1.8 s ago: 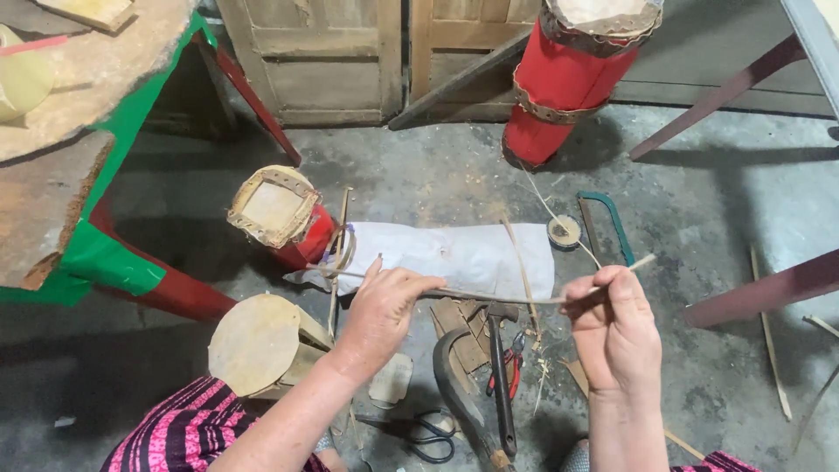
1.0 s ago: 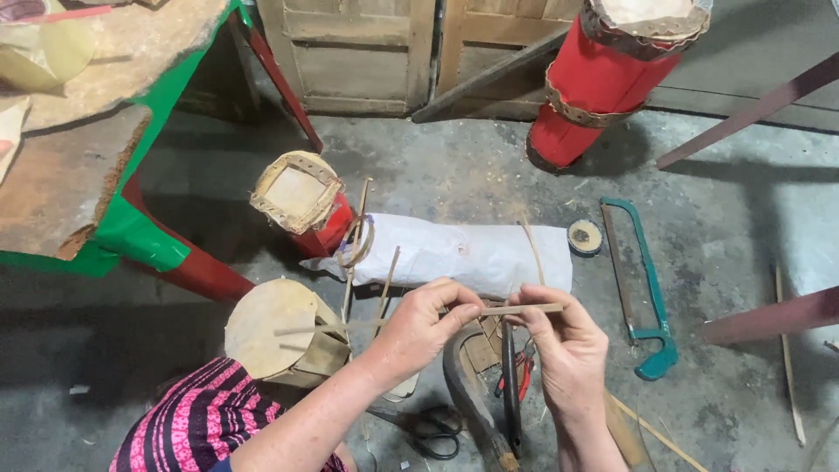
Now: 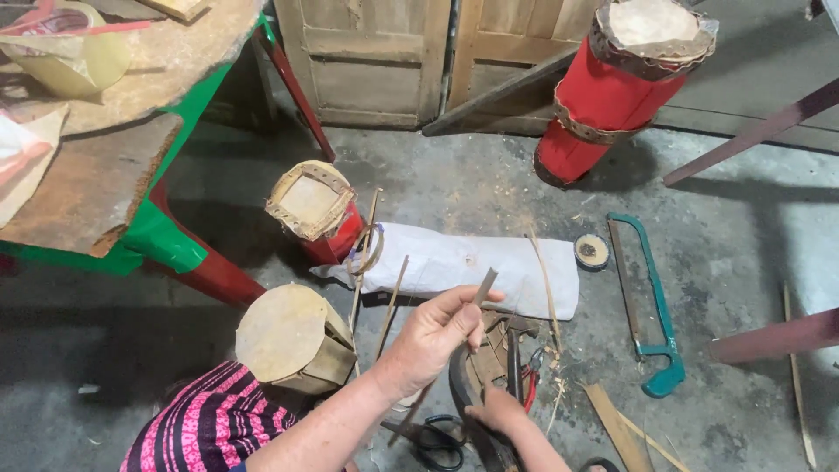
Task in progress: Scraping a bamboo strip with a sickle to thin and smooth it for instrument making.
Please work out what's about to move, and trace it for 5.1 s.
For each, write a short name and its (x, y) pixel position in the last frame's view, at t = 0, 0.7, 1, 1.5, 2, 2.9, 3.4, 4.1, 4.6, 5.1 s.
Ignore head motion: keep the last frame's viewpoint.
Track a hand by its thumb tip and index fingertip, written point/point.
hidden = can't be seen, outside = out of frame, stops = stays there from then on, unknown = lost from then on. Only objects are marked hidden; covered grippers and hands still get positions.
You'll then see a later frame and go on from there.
curved steel sickle: (465, 393) (537, 303) (532, 311) (525, 314) (530, 312) (532, 313) (535, 315) (537, 316) (540, 317) (548, 321)
long flat bamboo strip: (443, 347) (445, 356) (450, 368) (450, 370) (452, 370) (453, 370) (455, 371) (451, 372) (450, 370) (443, 365)
left hand: (478, 307)/(503, 296) (476, 304)/(499, 325) (488, 320)/(502, 342) (494, 323)/(505, 342) (497, 325)/(509, 344) (499, 323)/(509, 344) (506, 331)/(524, 333) (505, 336)/(526, 328) (513, 344)/(520, 351) (510, 346)/(522, 347)
right hand: (465, 410)/(483, 377) (517, 350)/(493, 291) (515, 366)/(485, 300) (504, 365)/(485, 303) (507, 361)/(487, 302) (507, 362)/(489, 302) (503, 360)/(514, 359) (505, 359)/(515, 365) (512, 357)/(501, 337) (527, 371)/(488, 315)

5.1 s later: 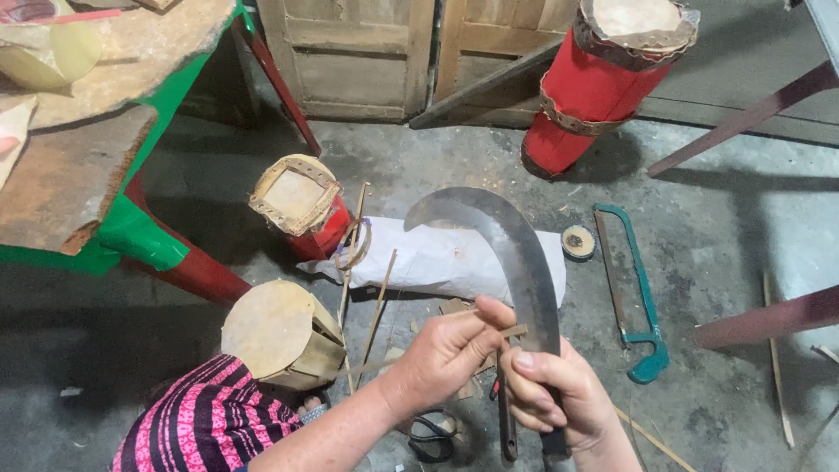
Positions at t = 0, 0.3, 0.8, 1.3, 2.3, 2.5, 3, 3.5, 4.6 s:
curved steel sickle: (536, 308) (556, 298) (535, 302) (527, 306) (532, 305) (531, 307) (522, 309) (572, 290) (524, 306)
long flat bamboo strip: (433, 354) (439, 357) (437, 351) (436, 346) (451, 337) (460, 344) (463, 344) (493, 330) (497, 317)
left hand: (499, 333)/(511, 334) (494, 336)/(491, 359) (492, 325)/(485, 356) (484, 320)/(471, 352) (487, 318)/(485, 345) (493, 322)/(513, 324) (489, 322)/(475, 354) (496, 328)/(494, 351) (494, 319)/(475, 349)
right hand: (516, 357)/(477, 304) (528, 342)/(498, 293) (511, 341)/(486, 295) (504, 351)/(474, 301) (505, 344)/(475, 301) (500, 343)/(496, 343) (495, 347)/(470, 304) (539, 328)/(517, 277) (499, 347)/(475, 301)

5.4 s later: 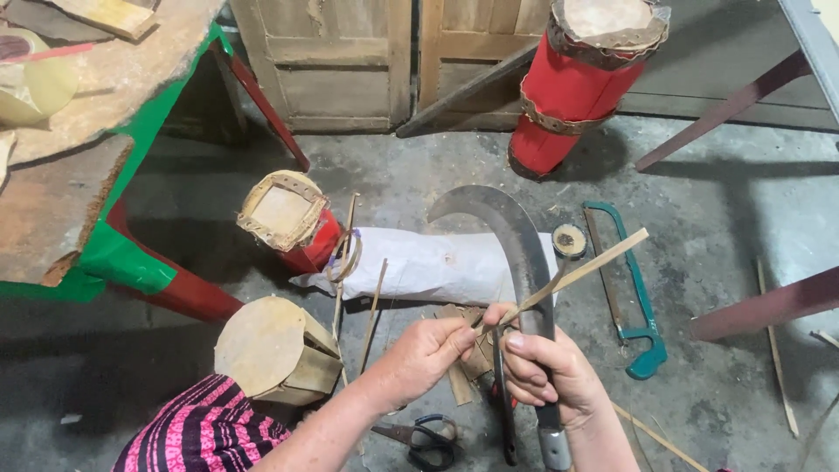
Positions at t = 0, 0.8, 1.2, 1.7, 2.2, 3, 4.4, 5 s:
curved steel sickle: (535, 299) (533, 300) (551, 296) (496, 319) (547, 300) (527, 308) (501, 321) (503, 322)
long flat bamboo strip: (505, 319) (499, 317) (485, 302) (453, 313) (492, 296) (287, 248) (436, 347) (459, 336)
thin bamboo sliver: hidden hidden (524, 290) (428, 282) (321, 273) (344, 412) hidden hidden
left hand: (474, 330)/(460, 360) (475, 323)/(459, 359) (456, 311)/(453, 338) (475, 312)/(448, 324) (367, 257)/(388, 261) (271, 235)/(291, 229) (473, 326)/(469, 336) (473, 328)/(470, 337)
right hand: (508, 339)/(483, 320) (505, 346)/(472, 297) (528, 334)/(512, 275) (475, 339)/(470, 287) (517, 323)/(515, 275) (507, 326)/(486, 305) (491, 373)/(470, 351) (491, 378)/(471, 311)

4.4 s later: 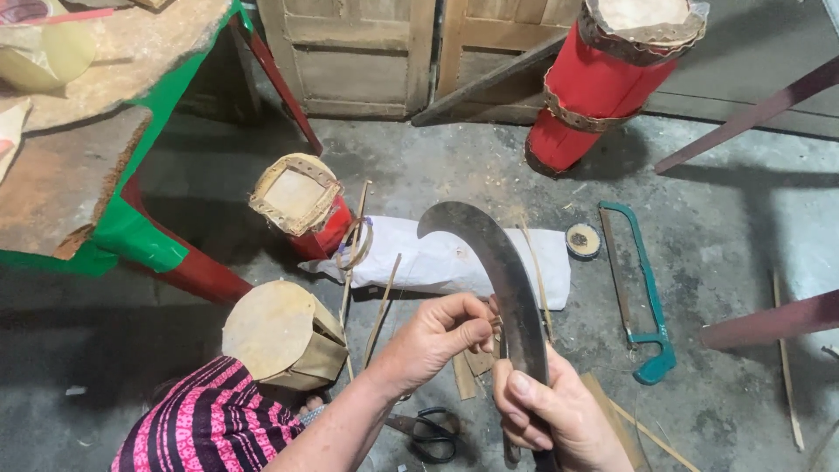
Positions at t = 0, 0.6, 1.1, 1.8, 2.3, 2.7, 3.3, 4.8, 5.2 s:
curved steel sickle: (522, 321) (524, 322) (524, 323) (527, 322) (528, 322) (527, 323) (529, 322) (595, 310) (591, 310)
long flat bamboo strip: (452, 344) (475, 334) (475, 336) (479, 337) (480, 337) (482, 340) (484, 344) (450, 343) (458, 339)
left hand: (491, 325)/(486, 334) (491, 327)/(487, 336) (491, 327)/(486, 334) (492, 331)/(482, 338) (495, 332)/(490, 334) (497, 337)/(491, 339) (503, 334)/(493, 352) (490, 336)/(484, 360) (487, 336)/(482, 363)
right hand: (510, 374)/(487, 349) (512, 380)/(489, 309) (505, 378)/(484, 328) (506, 377)/(511, 388) (504, 374)/(519, 392) (493, 374)/(517, 394) (497, 371)/(513, 394) (559, 354)/(536, 301) (559, 345)/(538, 297)

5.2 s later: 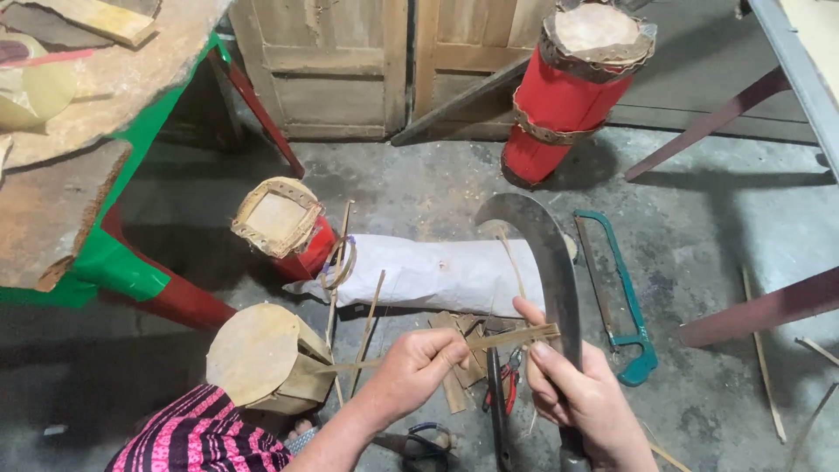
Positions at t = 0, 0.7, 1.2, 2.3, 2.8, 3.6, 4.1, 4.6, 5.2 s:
curved steel sickle: (564, 315) (548, 328) (498, 339) (485, 344) (527, 329) (462, 328) (527, 317) (514, 318) (501, 313)
long flat bamboo strip: (439, 350) (461, 352) (450, 329) (459, 321) (457, 317) (462, 304) (357, 269) (389, 296) (436, 298)
left hand: (467, 346)/(463, 373) (472, 347)/(476, 370) (464, 326)/(455, 326) (462, 309)/(442, 336) (423, 302)/(404, 328) (408, 329)/(396, 360) (227, 341)/(240, 354) (267, 361)/(287, 380) (235, 362)/(255, 374)
right hand: (535, 349)/(514, 305) (526, 368)/(486, 324) (479, 356)/(472, 305) (475, 351)/(471, 305) (503, 336)/(506, 292) (457, 341)/(479, 288) (514, 314)/(522, 286) (505, 313)/(486, 286) (503, 324)/(475, 287)

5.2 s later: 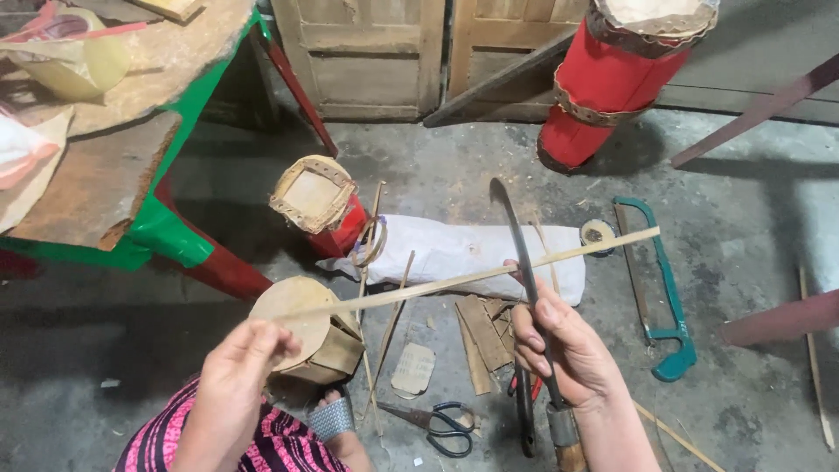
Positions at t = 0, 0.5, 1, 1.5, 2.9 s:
curved steel sickle: (532, 295) (541, 297) (486, 303) (478, 302) (551, 294)
long flat bamboo strip: (465, 278) (518, 270) (510, 229) (491, 232) (495, 300)
left hand: (270, 330)/(289, 342) (426, 435)/(433, 416) (429, 299)/(428, 307) (434, 299)/(432, 306) (409, 322)/(405, 334)
right hand: (534, 306)/(506, 268) (540, 309)/(516, 269) (492, 327)/(476, 279) (484, 322)/(471, 282) (553, 310)/(561, 254)

